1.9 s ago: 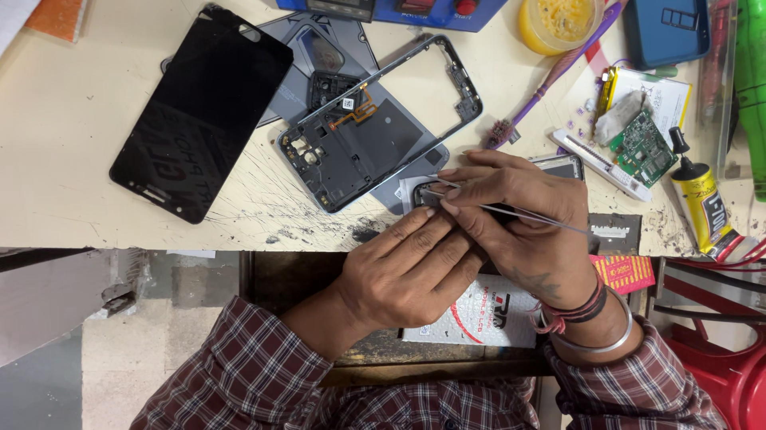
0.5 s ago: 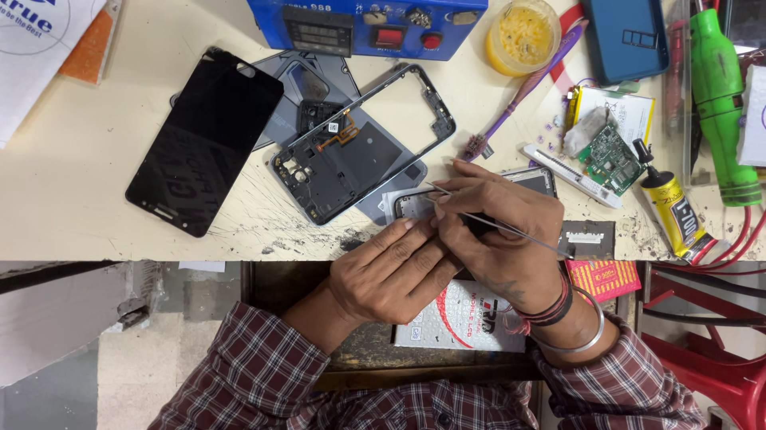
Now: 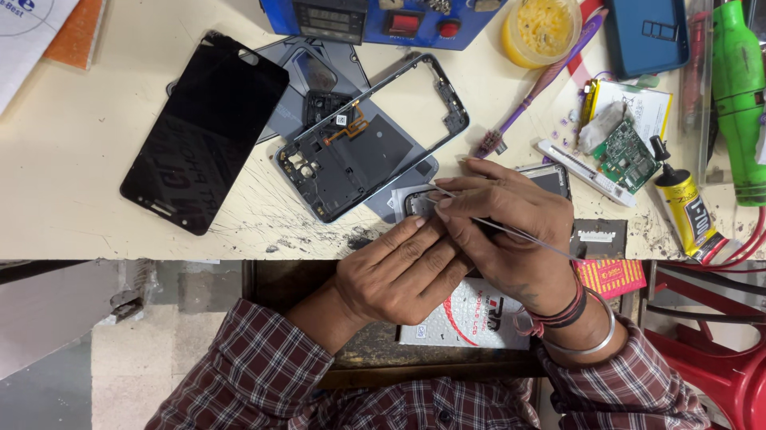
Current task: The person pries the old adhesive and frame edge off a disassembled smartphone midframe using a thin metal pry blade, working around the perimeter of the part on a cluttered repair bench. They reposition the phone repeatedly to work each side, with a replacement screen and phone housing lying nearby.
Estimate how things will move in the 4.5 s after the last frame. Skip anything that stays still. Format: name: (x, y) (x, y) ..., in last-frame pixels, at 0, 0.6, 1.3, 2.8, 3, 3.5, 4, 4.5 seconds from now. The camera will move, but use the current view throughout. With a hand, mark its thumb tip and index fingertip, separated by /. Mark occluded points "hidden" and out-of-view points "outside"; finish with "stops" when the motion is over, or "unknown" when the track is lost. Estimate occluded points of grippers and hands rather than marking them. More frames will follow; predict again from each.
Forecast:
thin metal pry blade: (510, 229) (560, 221) (577, 217) (567, 225) (562, 224) (567, 225) stops
silver and black phone midframe: (486, 205) (489, 214) (490, 215) (496, 218) stops
left hand: (459, 261)/(456, 252) (461, 258)/(472, 242) (463, 257)/(476, 241) (490, 259)/(475, 204) (488, 256)/(473, 204) stops
right hand: (443, 213)/(449, 206) (485, 200)/(491, 195) (502, 192)/(507, 187) (499, 201)/(504, 192) (495, 203)/(501, 195) (499, 200)/(502, 190) (507, 197)/(509, 192) (500, 200)/(505, 192)

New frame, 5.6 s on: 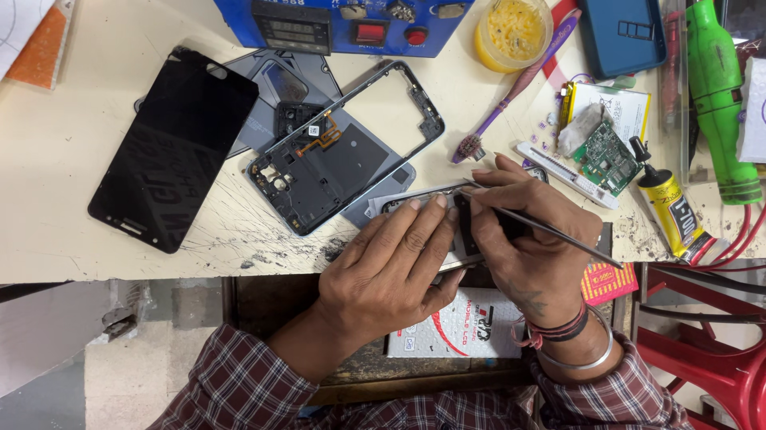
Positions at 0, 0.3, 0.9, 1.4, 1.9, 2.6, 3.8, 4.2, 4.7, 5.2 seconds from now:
thin metal pry blade: (543, 228) (544, 228) (542, 229) (544, 230) (545, 228) (569, 234) (520, 243) (528, 244) (513, 244) (515, 243)
left hand: (462, 267)/(443, 213) (461, 266)/(444, 212) (463, 265)/(446, 213) (464, 266)/(449, 215) (466, 267)/(447, 216) (450, 257)/(447, 231) (461, 268)/(434, 234) stops
right hand: (478, 202)/(475, 193) (482, 199)/(483, 195) (474, 205)/(475, 197) (476, 203)/(478, 195) (471, 204)/(476, 193) (489, 209)/(500, 199) (457, 218)/(462, 211) (462, 216)/(467, 211) (454, 220)/(461, 216) (455, 219)/(462, 215)

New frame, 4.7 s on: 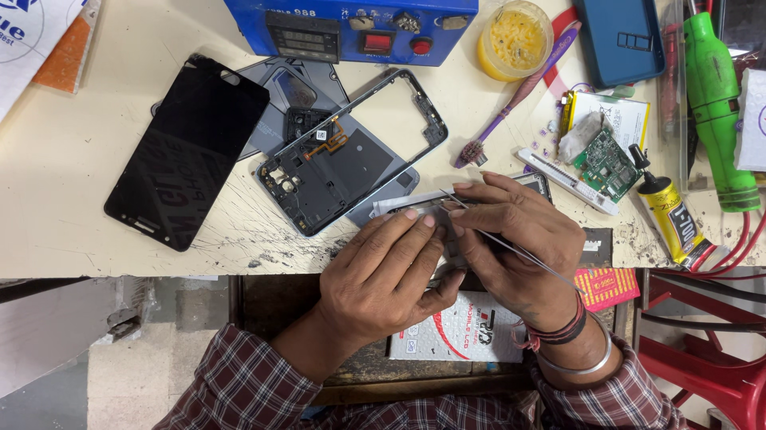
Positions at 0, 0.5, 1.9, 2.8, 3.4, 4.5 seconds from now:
thin metal pry blade: (512, 245) (513, 244) (529, 240) (531, 240) (534, 239) (538, 238)
right hand: (454, 222)/(461, 217) (456, 221)/(462, 216) (468, 216)/(471, 208) (469, 216)/(472, 208) (472, 213)/(475, 205) (476, 212)/(479, 204)

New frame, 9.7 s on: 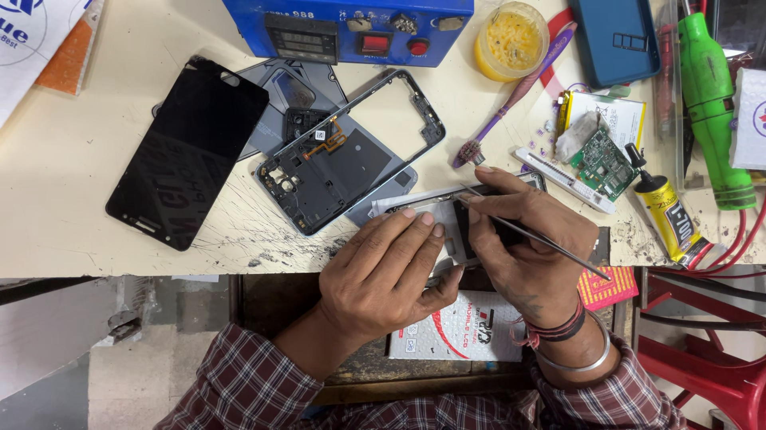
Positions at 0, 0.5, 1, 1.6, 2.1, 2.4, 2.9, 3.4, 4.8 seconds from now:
thin metal pry blade: (536, 236) (543, 235) (543, 235) (545, 235) (543, 236) (550, 235) (547, 235) (548, 233) (565, 223)
right hand: (475, 210)/(479, 203) (480, 206)/(484, 201) (483, 206)/(486, 201) (484, 206)/(488, 201) (483, 207)/(488, 202) (490, 204)/(495, 201) (486, 206)/(491, 201) (486, 207)/(492, 199) (500, 201)/(502, 186)

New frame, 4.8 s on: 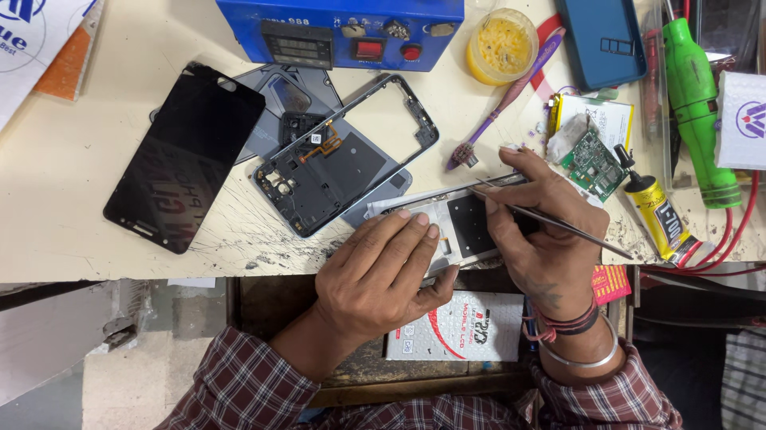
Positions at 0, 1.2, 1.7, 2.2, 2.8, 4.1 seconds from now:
thin metal pry blade: (554, 222) (564, 221) (565, 219) (567, 219) (567, 216) (590, 210)
right hand: (492, 201)/(493, 186) (502, 196)/(502, 185) (505, 197)/(510, 184) (506, 197)/(509, 184) (507, 196)/(512, 183) (525, 186)/(527, 178)

